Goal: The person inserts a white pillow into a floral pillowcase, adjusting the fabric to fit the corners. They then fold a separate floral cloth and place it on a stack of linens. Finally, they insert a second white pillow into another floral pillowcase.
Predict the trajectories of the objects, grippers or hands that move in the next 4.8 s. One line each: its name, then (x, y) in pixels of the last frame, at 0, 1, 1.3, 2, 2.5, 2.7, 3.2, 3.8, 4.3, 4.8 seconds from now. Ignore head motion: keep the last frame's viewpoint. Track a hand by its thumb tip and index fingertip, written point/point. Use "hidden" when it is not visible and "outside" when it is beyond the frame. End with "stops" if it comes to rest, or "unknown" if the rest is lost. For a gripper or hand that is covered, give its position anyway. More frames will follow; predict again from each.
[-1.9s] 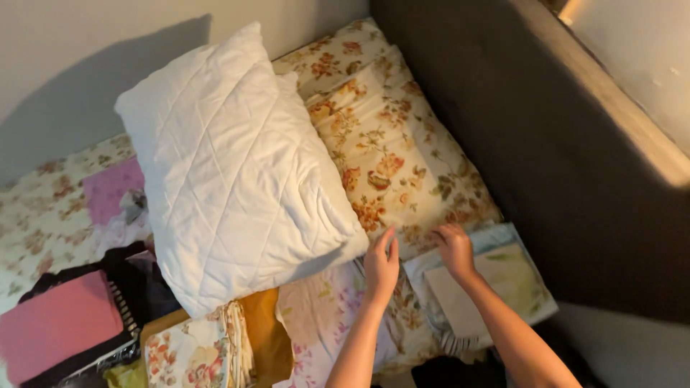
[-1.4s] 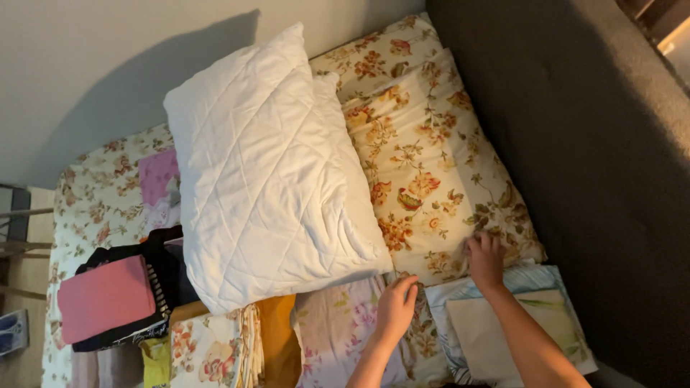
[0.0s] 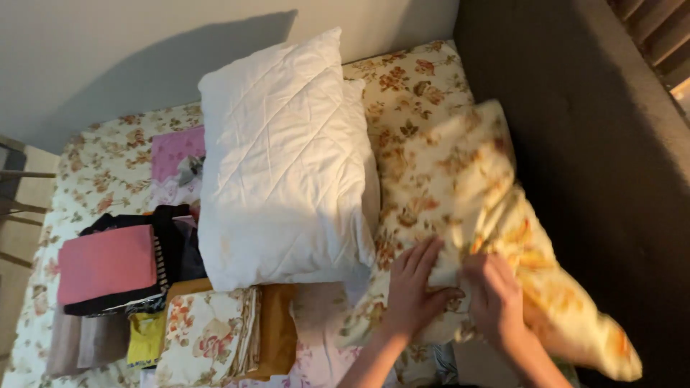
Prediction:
floral pillowcase: (469, 237) (443, 273) (446, 291) (446, 281) (442, 283) (443, 279) (442, 279) (435, 281) (445, 280) (437, 294)
white quilted pillow: hidden hidden hidden hidden hidden hidden hidden hidden (509, 226) (467, 221)
left hand: (462, 295)/(441, 241) (420, 358)/(417, 341) (414, 338)/(425, 331) (401, 344)/(399, 340) (395, 355)/(391, 350) (395, 360)/(391, 354) (396, 378)/(394, 371) outside (400, 337)/(424, 325) (395, 328)/(410, 334)
right hand: (470, 276)/(463, 274) (468, 326)/(467, 315) (428, 350)/(426, 352) (440, 303)/(443, 302) (443, 305)/(449, 294) (441, 296)/(447, 294) (438, 295)/(442, 279) (456, 300)/(453, 287) (431, 319)/(432, 314) (517, 336)/(506, 314)

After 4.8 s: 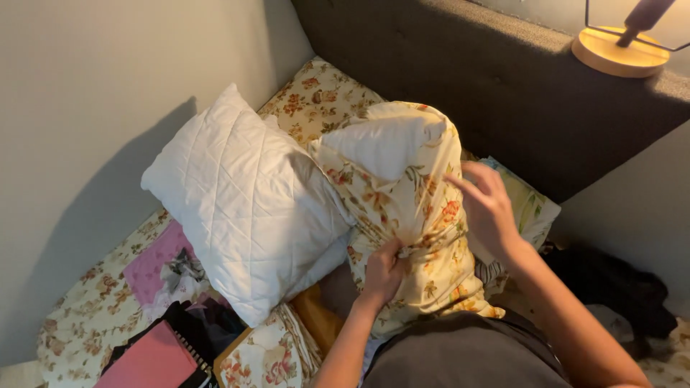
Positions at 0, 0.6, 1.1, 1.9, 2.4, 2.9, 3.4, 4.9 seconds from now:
floral pillowcase: (415, 221) (407, 225) (413, 234) (413, 259) (413, 275) (416, 215) (438, 253) (423, 289)
white quilted pillow: (386, 145) (380, 154) (392, 166) (363, 193) (364, 202) (376, 229) (389, 232) (514, 253)
left hand: (399, 256)/(411, 252) (418, 282)/(420, 268) (416, 272)/(409, 261) (398, 225)/(391, 219) (376, 228)/(379, 236) (446, 315)/(445, 308) (325, 194)/(311, 202) (363, 215)/(362, 212)
right hand: (465, 185)/(446, 176) (448, 166)/(467, 157) (471, 190)/(472, 196) (440, 225)/(443, 230) (454, 220)/(443, 212) (448, 189)/(445, 197) (457, 211)/(445, 222) (432, 249)/(443, 248)

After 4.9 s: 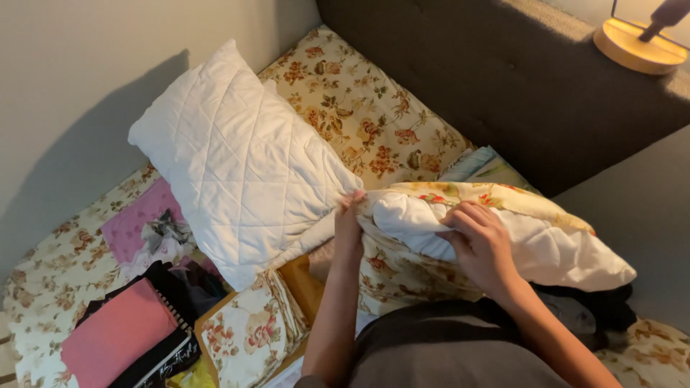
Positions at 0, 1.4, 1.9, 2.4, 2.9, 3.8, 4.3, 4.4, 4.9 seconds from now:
floral pillowcase: (415, 269) (429, 203) (420, 192) (409, 268) (392, 267) (407, 264) (401, 260) (400, 258) (382, 257)
white quilted pillow: (507, 239) (425, 252) (376, 227) (381, 207) (368, 196) (365, 192) (350, 157) (347, 147) (354, 111)
left hand: (360, 194)/(358, 192) (346, 189)/(342, 188) (452, 278)/(457, 226) (402, 192)/(404, 188) (341, 145)/(342, 148) (405, 248)/(391, 244) (407, 227)/(386, 211) (372, 205)/(370, 206) (309, 155)/(301, 163)
right hand: (432, 229)/(442, 228) (494, 200)/(486, 207) (456, 200)/(445, 206) (460, 211)/(464, 198) (430, 247)/(430, 249) (434, 241)/(429, 222) (436, 194)/(445, 216) (419, 200)/(432, 219) (405, 182)/(396, 149)

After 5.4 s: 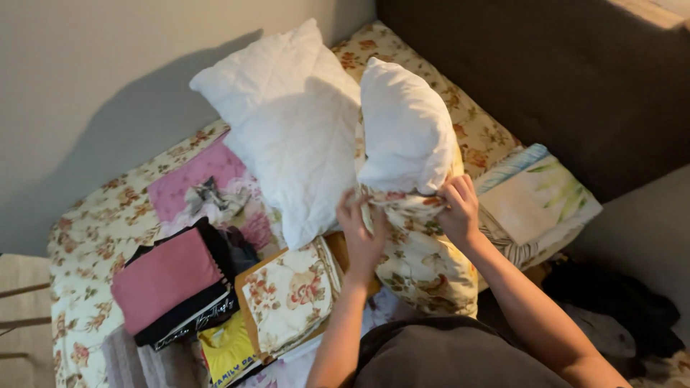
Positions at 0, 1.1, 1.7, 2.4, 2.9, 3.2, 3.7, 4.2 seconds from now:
floral pillowcase: (423, 248) (430, 276) (433, 280) (437, 275) (428, 278) (440, 272) (435, 277) (426, 274)
white quilted pillow: (404, 131) (397, 159) (397, 166) (392, 172) (381, 174) (388, 176) (387, 183) (400, 165)
left hand: (382, 206)/(371, 194) (375, 230)/(373, 236) (388, 235)/(379, 226) (393, 212)/(357, 203) (392, 229)/(323, 216) (388, 224)/(352, 219) (333, 205)/(311, 221) (371, 168)/(355, 157)
right hand: (433, 191)/(437, 197) (431, 209)/(435, 213) (465, 220)/(436, 222) (446, 227)/(471, 199) (469, 207)/(447, 215) (438, 193)/(458, 168) (468, 201)/(470, 198) (426, 263)/(426, 243)

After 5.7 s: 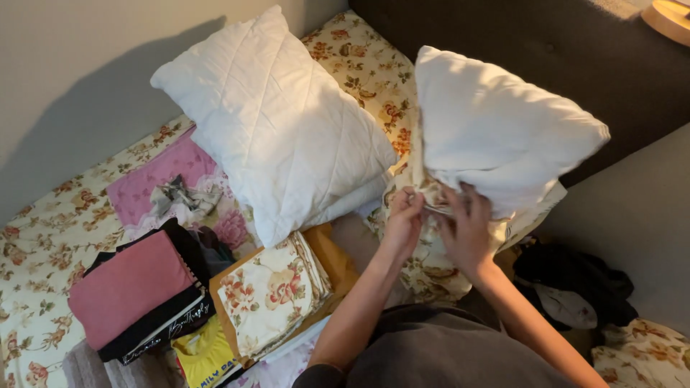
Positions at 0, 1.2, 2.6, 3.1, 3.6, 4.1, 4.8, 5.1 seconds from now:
floral pillowcase: (423, 237) (414, 216) (423, 246) (439, 258) (410, 255) (410, 258) (410, 262) (408, 263)
white quilted pillow: (496, 135) (493, 137) (506, 163) (528, 151) (433, 149) (415, 149) (419, 154) (415, 155)
left hand: (418, 191)/(414, 193) (455, 215)/(464, 203) (399, 201)/(391, 195) (445, 256)/(440, 228) (381, 241)/(380, 231) (393, 251)/(376, 247) (388, 250)/(371, 250) (388, 237)/(380, 228)
right hand: (437, 214)/(443, 188) (477, 198)/(478, 181) (484, 192)/(502, 202) (497, 176)/(516, 184) (445, 231)/(439, 208) (439, 222)/(426, 202) (439, 224)/(435, 204) (445, 233)/(446, 230)

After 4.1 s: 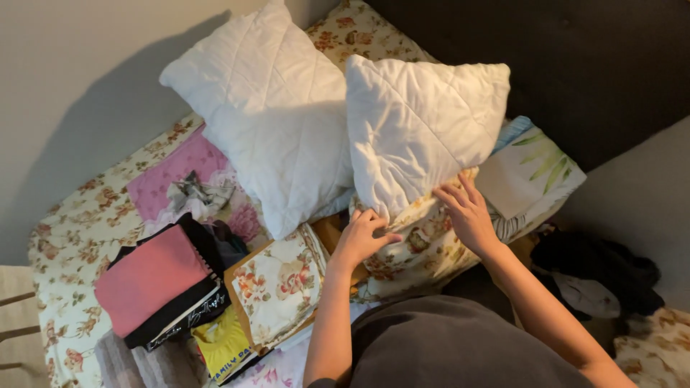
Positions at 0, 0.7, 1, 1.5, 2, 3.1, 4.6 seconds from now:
floral pillowcase: (418, 246) (418, 249) (416, 251) (397, 248) (417, 249) (457, 258) (465, 244)
white quilted pillow: (423, 135) (427, 140) (424, 141) (431, 150) (423, 147) (407, 129) (414, 136)
left hand: (400, 238)/(383, 235) (395, 237)/(379, 237) (396, 225)/(388, 215) (450, 238)/(449, 242) (431, 233)/(448, 232) (374, 187)/(383, 190) (418, 194)/(414, 198)
right hand: (448, 209)/(435, 189) (448, 211)/(444, 191) (454, 221)/(455, 217) (475, 210)/(476, 214) (483, 200)/(471, 201) (452, 239)/(459, 241) (447, 199)/(440, 186)

